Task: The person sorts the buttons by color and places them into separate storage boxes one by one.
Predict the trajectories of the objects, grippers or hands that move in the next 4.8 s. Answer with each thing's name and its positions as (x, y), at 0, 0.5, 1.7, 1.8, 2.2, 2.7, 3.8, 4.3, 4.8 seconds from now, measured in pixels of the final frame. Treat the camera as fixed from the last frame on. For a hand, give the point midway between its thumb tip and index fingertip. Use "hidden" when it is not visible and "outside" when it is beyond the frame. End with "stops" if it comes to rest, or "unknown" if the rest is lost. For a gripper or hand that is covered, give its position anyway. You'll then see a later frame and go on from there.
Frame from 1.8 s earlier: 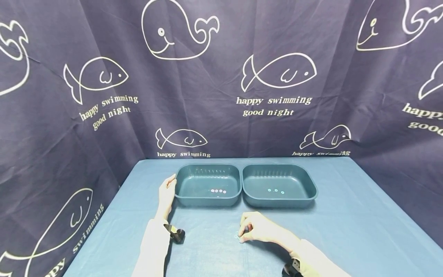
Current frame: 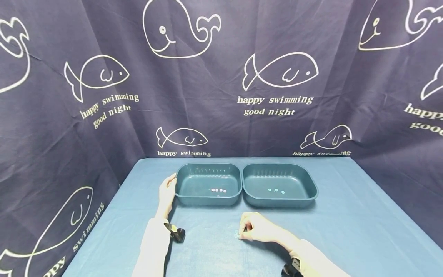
small light blue button: (239, 239) (239, 230) (263, 190) (265, 188) (269, 184) (276, 178) (280, 179) hidden hidden
right hand: (245, 239) (244, 232) (269, 190) (271, 188) (276, 184) (283, 178) (286, 180) (286, 178) (280, 178)

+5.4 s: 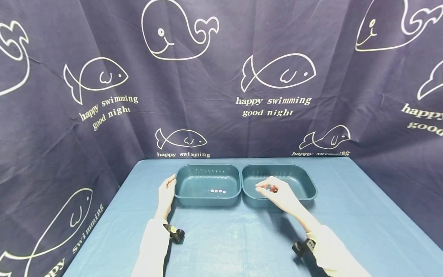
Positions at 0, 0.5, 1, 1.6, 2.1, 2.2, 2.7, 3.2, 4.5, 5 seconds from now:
right hand: (261, 189) (246, 207) (241, 219) (239, 226) (240, 233) (240, 233) (240, 235) (241, 236) (243, 236) (242, 230)

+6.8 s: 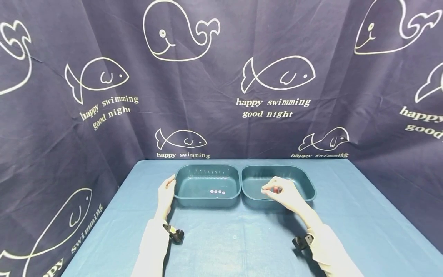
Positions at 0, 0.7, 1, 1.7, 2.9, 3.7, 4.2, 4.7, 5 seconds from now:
small light blue button: (262, 191) (270, 186) (273, 186) (275, 187) (272, 198) stops
right hand: (268, 192) (276, 187) (278, 187) (279, 187) (270, 190) (247, 209) (239, 221) (236, 227) (237, 231)

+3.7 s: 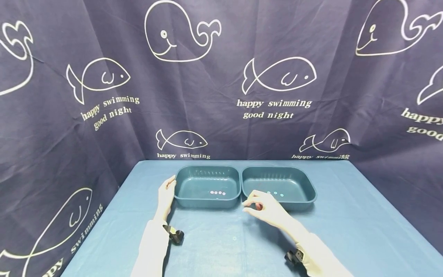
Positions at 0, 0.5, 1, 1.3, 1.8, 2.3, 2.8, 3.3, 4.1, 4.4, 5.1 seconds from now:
small light blue button: (235, 239) (235, 239) (235, 239) (235, 239) (235, 239) (234, 239) (234, 239) (234, 239) (235, 240) (234, 235) (236, 222)
right hand: (247, 210) (240, 222) (236, 229) (237, 232) (239, 239) (238, 241) (238, 242) (238, 241) (240, 240) (238, 236) (239, 223)

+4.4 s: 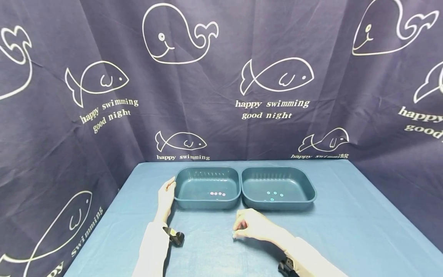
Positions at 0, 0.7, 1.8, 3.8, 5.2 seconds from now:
small light blue button: (234, 235) (236, 222) (246, 205) (269, 191) hidden
right hand: (238, 236) (239, 223) (249, 205) (274, 191) unknown

